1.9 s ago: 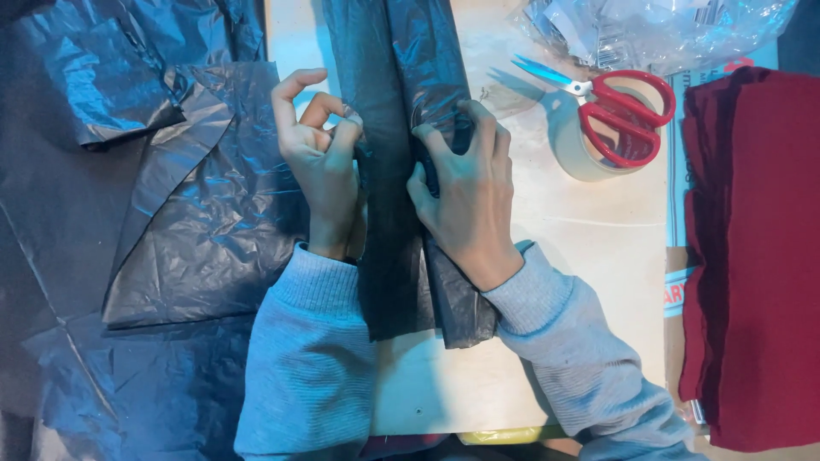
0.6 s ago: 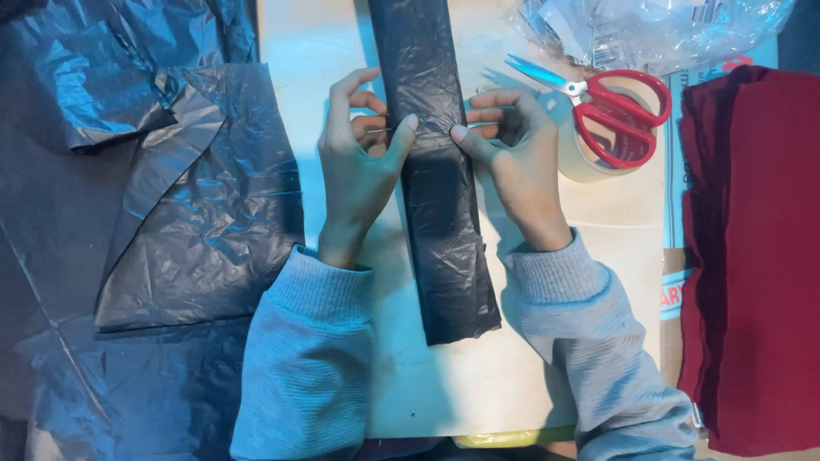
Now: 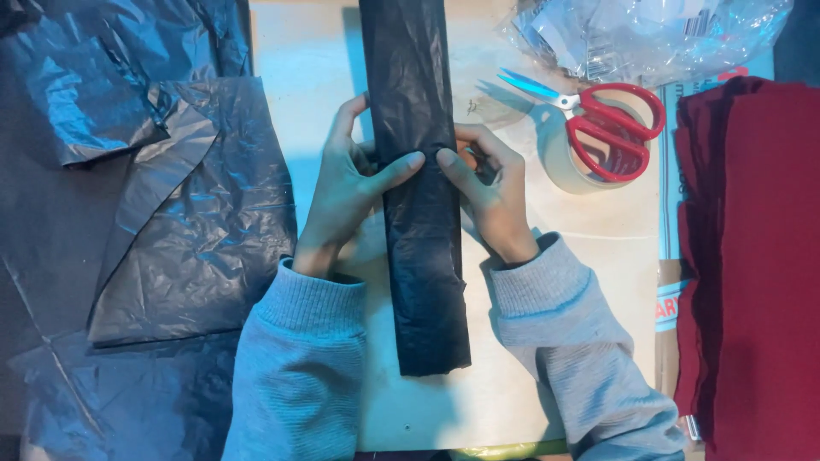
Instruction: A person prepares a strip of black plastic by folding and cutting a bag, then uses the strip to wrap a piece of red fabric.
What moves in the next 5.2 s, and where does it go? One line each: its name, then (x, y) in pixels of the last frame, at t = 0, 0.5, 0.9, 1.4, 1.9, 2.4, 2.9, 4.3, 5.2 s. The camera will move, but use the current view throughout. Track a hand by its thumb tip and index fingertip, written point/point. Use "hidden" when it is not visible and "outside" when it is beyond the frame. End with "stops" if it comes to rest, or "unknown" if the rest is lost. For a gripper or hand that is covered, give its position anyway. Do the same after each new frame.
black plastic wrapping sheet: (418, 179) (425, 178) (428, 178) (425, 179) (422, 177) (416, 178) (390, 185) (361, 207) (338, 207)
left hand: (415, 152)/(385, 91) (421, 142)/(419, 129) (425, 144)/(419, 131) (422, 145)/(417, 128) (374, 127)/(392, 123) (355, 114)/(369, 118) (296, 105)/(275, 86) (230, 198)/(152, 131) (269, 223)/(201, 162)
right hand: (441, 148)/(434, 125) (450, 139)/(447, 118) (451, 140)/(452, 116) (442, 149)/(448, 115) (459, 136)/(458, 104) (489, 128)/(470, 86) (442, 167)/(450, 123) (489, 172)/(518, 113) (406, 217)/(446, 149)

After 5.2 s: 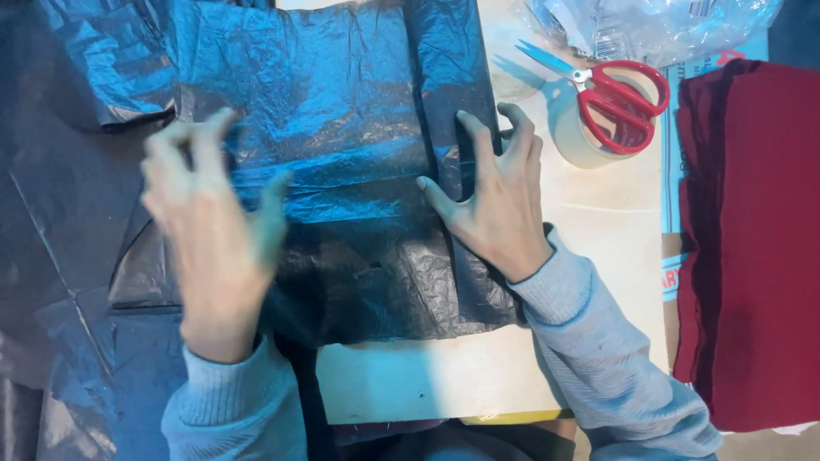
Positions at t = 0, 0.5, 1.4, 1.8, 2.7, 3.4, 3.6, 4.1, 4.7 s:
black plastic wrapping sheet: (359, 173) (357, 165) (370, 161) (374, 166) (362, 178) (364, 176) (362, 178) (360, 180) (360, 170)
red-handled scissors: (602, 92) (602, 92) (607, 73) (533, 96) (473, 124) (440, 111) (451, 130) (499, 234) (528, 234)
small folded red fabric: hidden hidden (464, 171) (464, 171) (464, 171) (386, 79) (419, 107) stops
left hand: (293, 185)/(234, 119) (413, 246)/(388, 159) (369, 225)/(348, 198) (362, 119)/(341, 97) (359, 145)/(317, 101) (350, 175)/(284, 128) (371, 190)/(319, 158) (443, 268)/(425, 240) (468, 278)/(464, 264)
right hand: (423, 184)/(464, 117) (454, 157)/(472, 105) (612, 96)/(609, 43) (504, 105)/(540, 44) (448, 158)/(480, 102) (456, 130)/(427, 86) (431, 156)/(454, 104) (482, 257)/(477, 217) (539, 235)/(493, 227)

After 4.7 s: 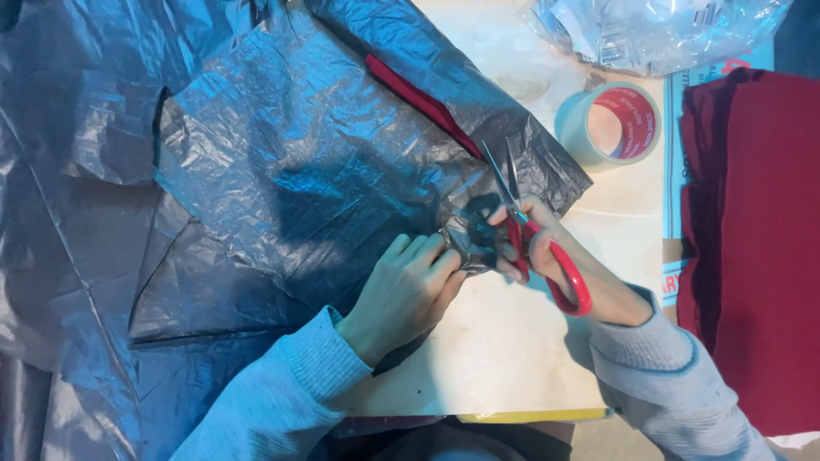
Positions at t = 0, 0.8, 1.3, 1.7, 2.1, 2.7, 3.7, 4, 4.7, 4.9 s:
red-handled scissors: (528, 233) (552, 290) (551, 287) (550, 291) (542, 287) (540, 287) (526, 275) (524, 273) (527, 279) (521, 274)
left hand: (468, 276)/(465, 262) (502, 291)/(464, 257) (482, 270)/(476, 276) (481, 275)/(488, 261) (484, 277)/(488, 271) (479, 272)/(480, 273) (484, 287)/(481, 292) (482, 287)/(480, 291) (487, 292)/(482, 304) (486, 293)/(482, 303)
right hand: (539, 234)/(494, 225) (551, 290)/(558, 327) (546, 286)/(524, 299) (536, 308)/(522, 303) (527, 292)/(514, 300) (521, 295)/(522, 301) (500, 282)/(497, 296) (501, 274)/(498, 292) (516, 283)/(490, 293) (508, 280)/(483, 289)

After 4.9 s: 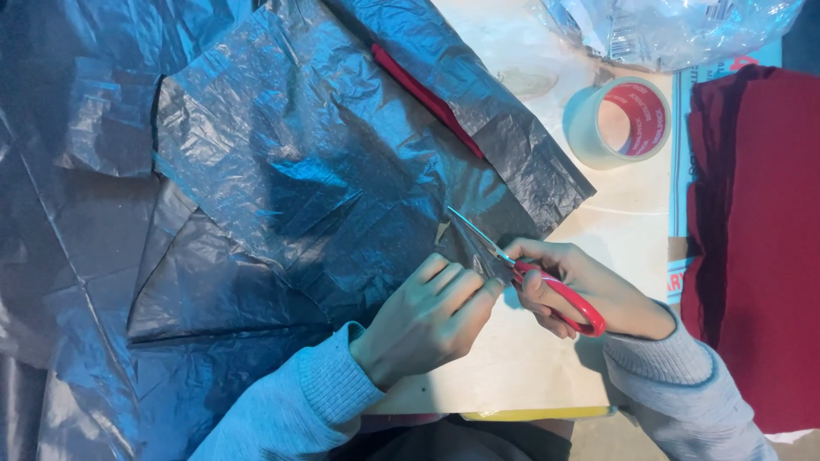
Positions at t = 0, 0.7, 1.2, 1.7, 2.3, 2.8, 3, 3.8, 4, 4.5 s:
black plastic wrapping sheet: (365, 160) (356, 164) (345, 161) (340, 153) (349, 152) (343, 148) (340, 145) (408, 118) stops
black plastic offcut: hidden hidden hidden hidden hidden hidden hidden (302, 187) (305, 179) (315, 175)
red-handled scissors: (529, 274) (491, 241) (459, 204) (438, 186) (414, 161) (376, 123) (358, 98) (328, 25) (453, 44) (520, 46)
left hand: (495, 294)/(489, 303) (492, 295)/(496, 291) (497, 300)/(493, 299) (422, 228)/(378, 178) (432, 236)/(358, 168) (430, 236)/(361, 168) (430, 237)/(363, 167) (430, 238)/(367, 169) (430, 239)/(368, 169) (423, 231)/(373, 169)
right hand: (517, 281)/(489, 288) (478, 240)/(473, 258) (433, 206)/(447, 218) (411, 185)/(423, 200) (388, 164)/(398, 174) (348, 110)/(377, 139) (324, 80)/(353, 110) (292, 21)/outside (419, 44)/(447, 11) (530, 57)/(529, 48)

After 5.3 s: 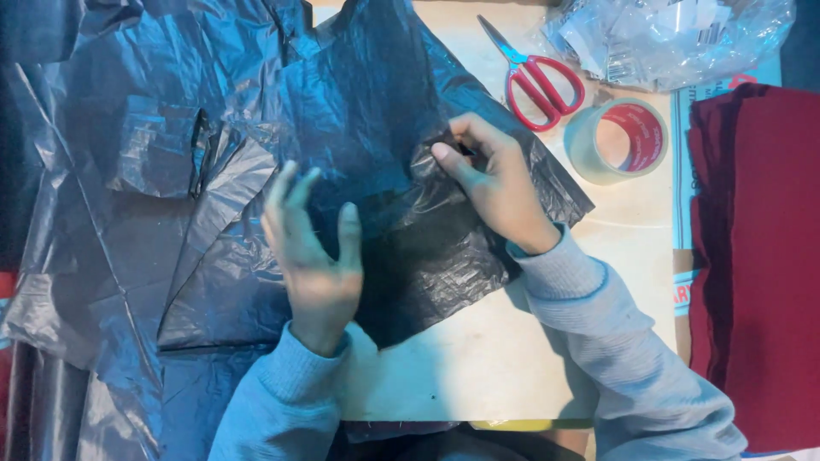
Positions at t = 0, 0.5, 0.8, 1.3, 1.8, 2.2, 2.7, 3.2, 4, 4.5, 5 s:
black plastic wrapping sheet: (474, 102) (474, 102) (474, 102) (442, 134) (430, 163) (440, 168) (434, 146) stops
black plastic offcut: (384, 186) (407, 199) (314, 151) (124, 174) (196, 221) stops
small folded red fabric: (431, 122) (431, 122) (431, 122) (431, 122) (439, 141) (449, 129) (424, 137) (445, 103) (456, 152) (445, 122) (431, 103)
left hand: (351, 209)/(321, 172) (334, 182)/(293, 130) (220, 142)/(219, 110) (56, 160)/(32, 197) (415, 161)/(393, 133) (435, 169)/(425, 140) (413, 137)/(397, 166) (423, 131)/(430, 125) (433, 169)/(440, 138) (428, 139)/(432, 114) (441, 166)/(421, 105)
right hand: (433, 147)/(430, 143) (469, 167)/(464, 144) (412, 181)/(411, 146) (460, 157)/(476, 114) (462, 145)/(478, 109) (484, 124)/(493, 107) (487, 135)/(501, 117) (447, 145)/(469, 101) (458, 126)/(480, 102) (447, 146)/(452, 134) (434, 142)/(442, 124)

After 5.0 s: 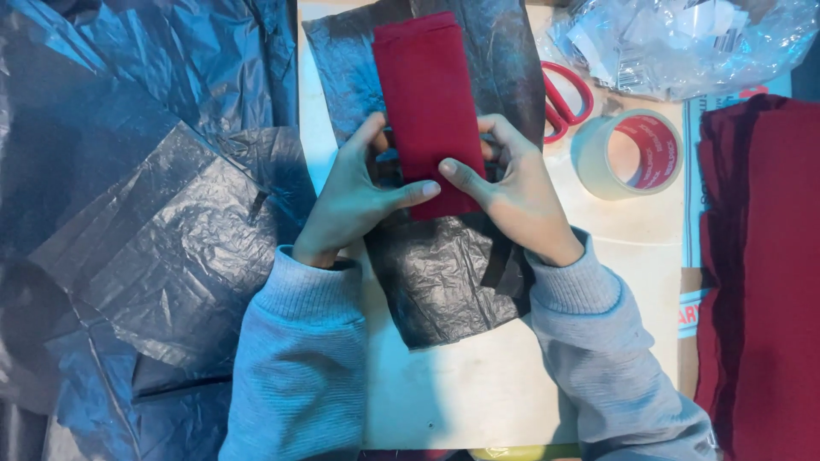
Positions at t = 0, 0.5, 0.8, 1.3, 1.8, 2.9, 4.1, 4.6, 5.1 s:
small folded red fabric: (430, 115) (433, 182) (444, 186) (442, 184) (458, 167) (462, 127) (452, 185) (459, 203) (445, 150)
left hand: (442, 186)/(420, 117) (429, 158)/(429, 141) (433, 157)/(436, 149) (428, 144)/(433, 133) (465, 171)/(455, 147) (444, 189)/(377, 84) (429, 160)/(433, 164) (454, 160)/(454, 163) (399, 126)/(397, 114)
right hand: (435, 159)/(442, 138) (445, 158)/(450, 163) (453, 154)/(455, 161) (448, 162)/(459, 166) (451, 192)/(464, 172) (464, 163)/(495, 90) (455, 161)/(461, 153) (460, 157)/(470, 167) (454, 182)/(459, 156)

